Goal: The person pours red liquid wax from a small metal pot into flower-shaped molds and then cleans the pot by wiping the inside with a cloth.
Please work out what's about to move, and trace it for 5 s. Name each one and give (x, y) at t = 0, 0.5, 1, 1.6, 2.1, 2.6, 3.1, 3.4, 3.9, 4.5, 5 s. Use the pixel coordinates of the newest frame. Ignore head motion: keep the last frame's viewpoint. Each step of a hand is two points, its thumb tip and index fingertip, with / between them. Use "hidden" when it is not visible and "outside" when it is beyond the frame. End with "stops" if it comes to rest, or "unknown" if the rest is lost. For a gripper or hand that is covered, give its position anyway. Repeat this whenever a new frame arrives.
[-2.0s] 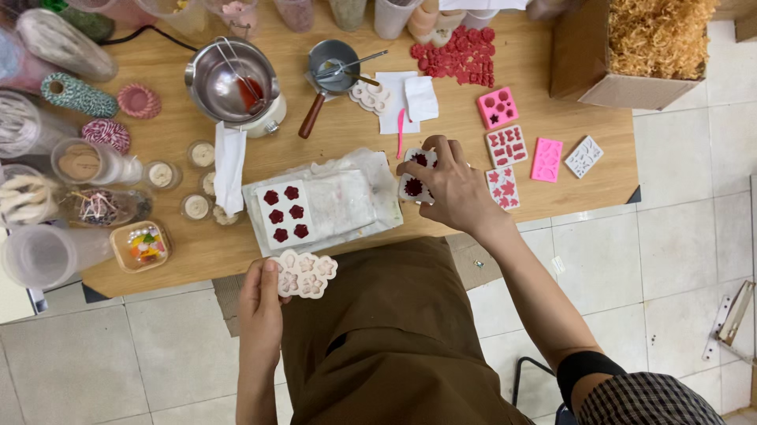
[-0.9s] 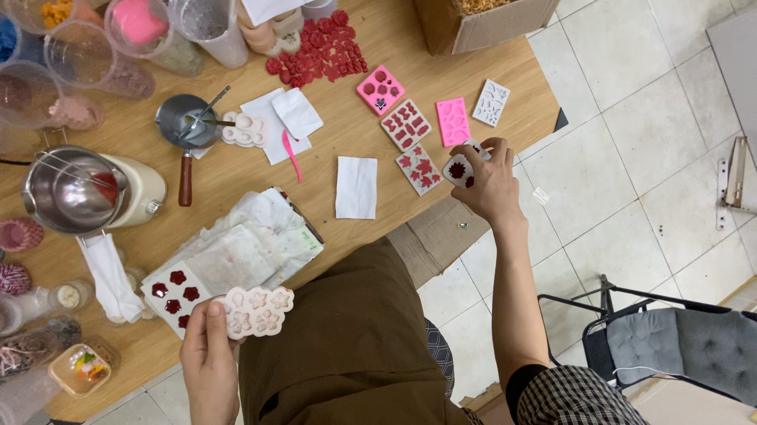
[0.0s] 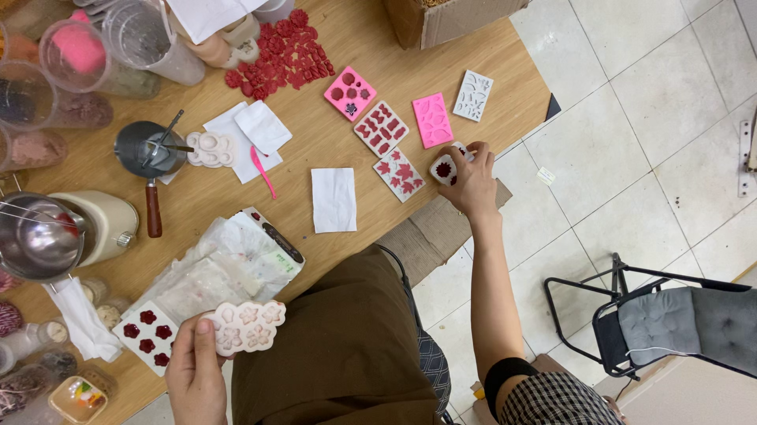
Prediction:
white square four-flower mold: (452, 164) (448, 161) (451, 188) stops
cream scalloped flower mold: (247, 327) (253, 322) (257, 305) (210, 304) (188, 307) stops
stainless steel melting pot: (38, 235) (38, 235) (38, 235) (38, 235) (38, 235) (15, 237) outside outside outside outside outside
small metal spoon with wire handle: (41, 217) (41, 217) (41, 217) (41, 217) (41, 217) (41, 217) (29, 237) outside (13, 332) (40, 328) (59, 326)
small folded white tissue: (263, 126) (263, 126) (263, 126) (263, 126) (263, 126) (272, 135) (275, 130) (89, 129) outside outside (33, 293)
long white paper handle wrap: (83, 319) (83, 319) (83, 319) (83, 319) (115, 290) (86, 299) (57, 300) (12, 346) (7, 412) (32, 406) (42, 395)
left hand: (203, 323)/(224, 316) (208, 320)/(229, 313) (216, 305)/(234, 304) (73, 321)/(87, 310) (99, 284)/(132, 269) (93, 284)/(120, 269) (49, 283)/(97, 293) (8, 328)/(66, 343) (5, 391)/(68, 406) (28, 385)/(89, 402) (36, 378)/(97, 393)
right hand: (445, 190)/(442, 155) (441, 186)/(439, 151) (415, 166)/(420, 142) (214, 303)/(217, 281) (228, 222)/(226, 206) (289, 131)/(259, 112) (273, 129)/(275, 112) (85, 134)/(80, 104) outside outside (62, 298)/(26, 284)

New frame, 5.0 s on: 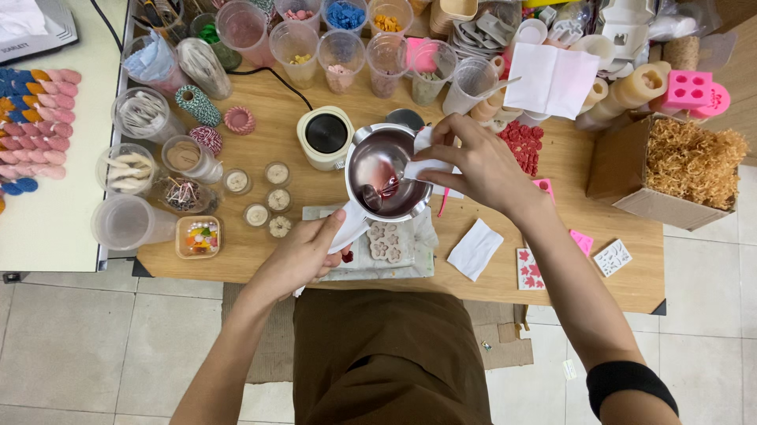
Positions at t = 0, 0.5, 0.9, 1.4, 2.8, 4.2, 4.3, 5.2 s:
stainless steel melting pot: (388, 172) (396, 176) (394, 174) (381, 168) (397, 175) (389, 197) (387, 196) (333, 191)
small metal spoon with wire handle: (381, 191) (392, 185) (384, 185) (405, 188) (407, 202) (401, 207) (399, 209) (420, 206)
small folded white tissue: (428, 165) (429, 166) (419, 175) (456, 206) (452, 218) (425, 202) (424, 199) (446, 212)
long white paper handle wrap: (348, 227) (361, 232) (360, 232) (352, 230) (373, 236) (379, 256) (378, 254) (332, 249)
left hand: (339, 212)/(342, 252) (351, 218)/(353, 252) (349, 219)/(353, 259) (338, 218)/(348, 254) (359, 224)/(370, 255) (369, 254)/(365, 278) (367, 254)/(364, 276) (317, 249)/(324, 270)
right hand: (426, 179)/(420, 157) (424, 172)/(429, 161) (409, 184)/(396, 164) (450, 193)/(447, 182) (447, 204)/(448, 195) (416, 194)/(416, 188) (416, 191)/(416, 189) (442, 200)/(440, 196)

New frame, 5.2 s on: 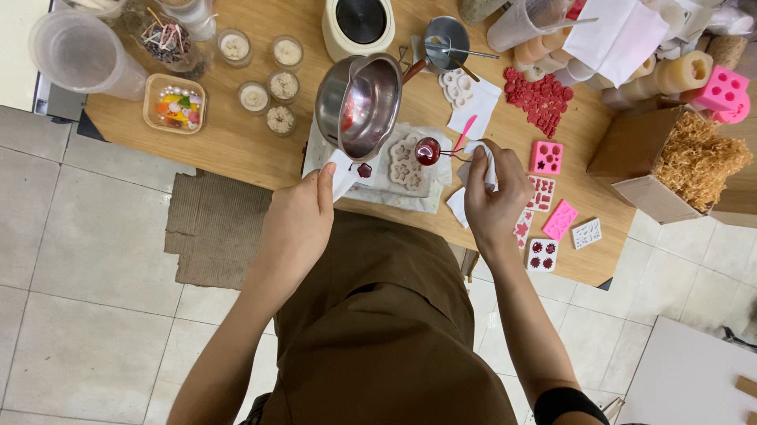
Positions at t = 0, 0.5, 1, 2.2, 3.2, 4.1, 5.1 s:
stainless steel melting pot: (360, 105) (359, 106) (358, 108) (371, 114) (377, 117) (382, 117) (388, 122)
small metal spoon with wire handle: (438, 152) (426, 147) (424, 156) (433, 173) (433, 180) (439, 180) (426, 136)
small folded white tissue: (480, 164) (465, 160) (464, 170) (453, 214) (440, 224) (443, 230) (454, 187)
long white paper handle wrap: (341, 175) (340, 174) (343, 176) (352, 182) (356, 182) (359, 183) (365, 187)
left hand: (331, 168)/(326, 197) (329, 169)/(325, 199) (330, 172)/(328, 196) (341, 177)/(337, 205) (347, 178)/(341, 207) (350, 178)/(342, 207) (355, 183)/(346, 209)
right hand: (482, 149)/(480, 144) (465, 148)/(465, 139) (466, 156)/(466, 149) (456, 204)/(452, 193) (446, 219)/(435, 214) (444, 228)/(438, 224) (451, 178)/(450, 165)

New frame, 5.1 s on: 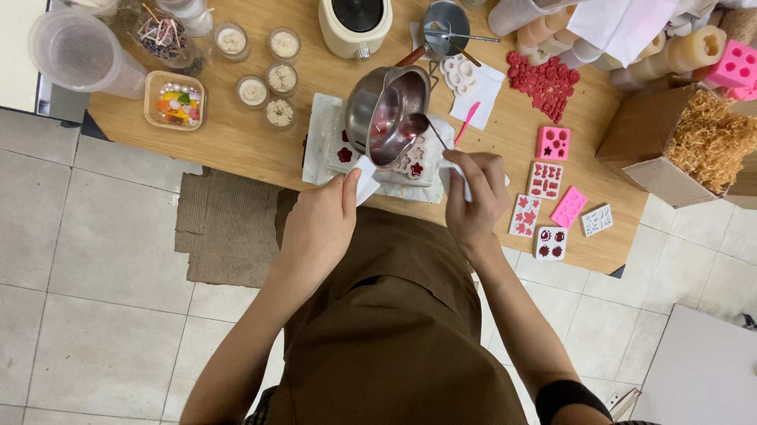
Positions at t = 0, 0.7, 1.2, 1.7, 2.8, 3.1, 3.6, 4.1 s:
stainless steel melting pot: (388, 113) (398, 105) (366, 94) (369, 96) (369, 98) (371, 97) (373, 98) (393, 110)
small metal spoon with wire handle: (426, 126) (411, 141) (434, 163) (433, 167) (433, 171) (434, 172) (439, 169) (419, 107)
small folded white tissue: (455, 178) (462, 146) (457, 210) (447, 221) (438, 221) (438, 222) (447, 217) (463, 143)
long white paper handle wrap: (365, 179) (374, 179) (350, 169) (352, 171) (352, 171) (353, 170) (354, 171) (368, 181)
left hand: (355, 175)/(347, 202) (368, 179)/(354, 200) (341, 167)/(333, 193) (344, 170)/(334, 196) (343, 169)/(334, 195) (345, 170)/(334, 195) (346, 171)/(336, 198) (361, 179)/(349, 204)
right hand: (452, 169)/(451, 155) (465, 133)/(449, 139) (464, 196)/(464, 185) (449, 210)/(445, 201) (441, 220)/(435, 211) (438, 223)/(434, 213) (447, 216)/(444, 212) (464, 130)/(462, 116)

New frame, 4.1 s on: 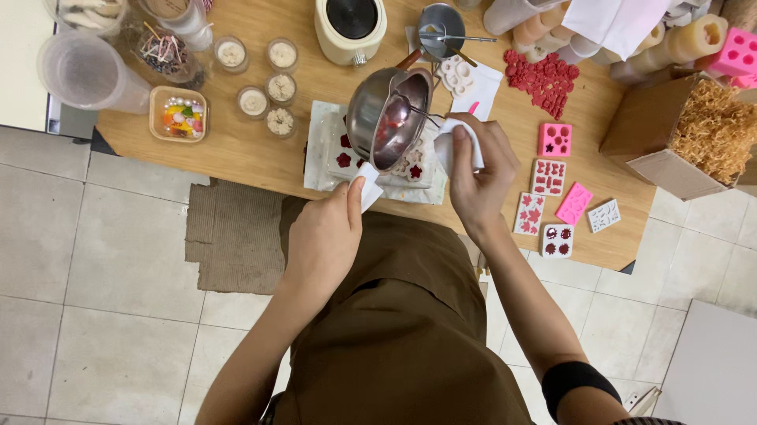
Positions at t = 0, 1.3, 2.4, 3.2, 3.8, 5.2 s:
stainless steel melting pot: (389, 116) (223, 78) (456, 151) (517, 203) (516, 211) (506, 203)
small metal spoon with wire handle: (414, 111) (402, 124) (643, 219) (576, 246) (566, 254) (567, 161)
small folded white tissue: (459, 144) (458, 148) (676, 254) (579, 271) (566, 279) (563, 181)
long white paper handle wrap: (368, 185) (232, 170) (413, 219) (479, 243) (480, 246) (472, 241)
left hand: (361, 184)/(351, 208) (216, 168)/(231, 189) (413, 215)/(400, 224) (483, 238)/(458, 253) (485, 242)/(459, 258) (475, 237)/(450, 253)
right hand: (458, 131)/(455, 118) (461, 131)/(458, 123) (691, 248)/(683, 241) (584, 265)/(588, 260) (570, 274)/(576, 268) (561, 182)/(574, 171)

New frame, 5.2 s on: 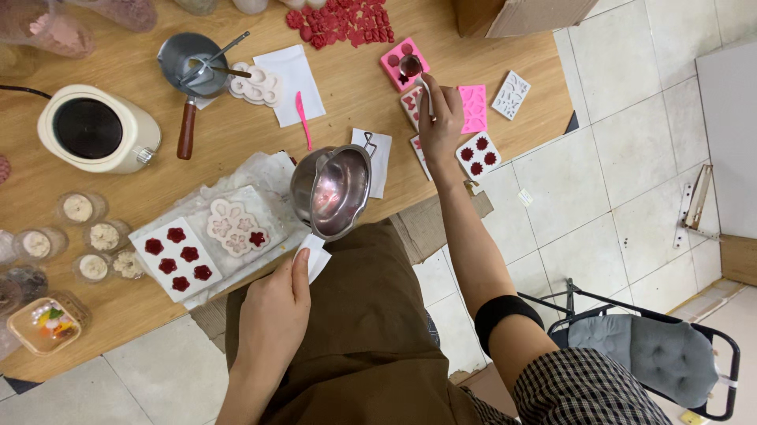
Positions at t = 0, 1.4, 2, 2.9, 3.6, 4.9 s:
stainless steel melting pot: (331, 191) (337, 189) (338, 190) (338, 187) (326, 168) (358, 183)
small metal spoon with wire handle: (413, 68) (411, 68) (409, 69) (411, 71) (346, 153) (515, 151)
small folded white tissue: (425, 92) (416, 104) (416, 105) (416, 108) (371, 190) (532, 180)
long white paper handle wrap: (313, 256) (317, 252) (319, 252) (318, 250) (311, 233) (339, 242)
left hand: (303, 258)/(302, 279) (308, 254)/(306, 275) (309, 254)/(307, 273) (311, 252)/(307, 272) (298, 230)/(300, 253) (331, 241)/(328, 252)
right hand: (425, 92)/(426, 74) (417, 112)/(410, 93) (415, 114)/(409, 94) (419, 116)/(410, 94) (374, 180)/(365, 168) (540, 171)/(540, 163)

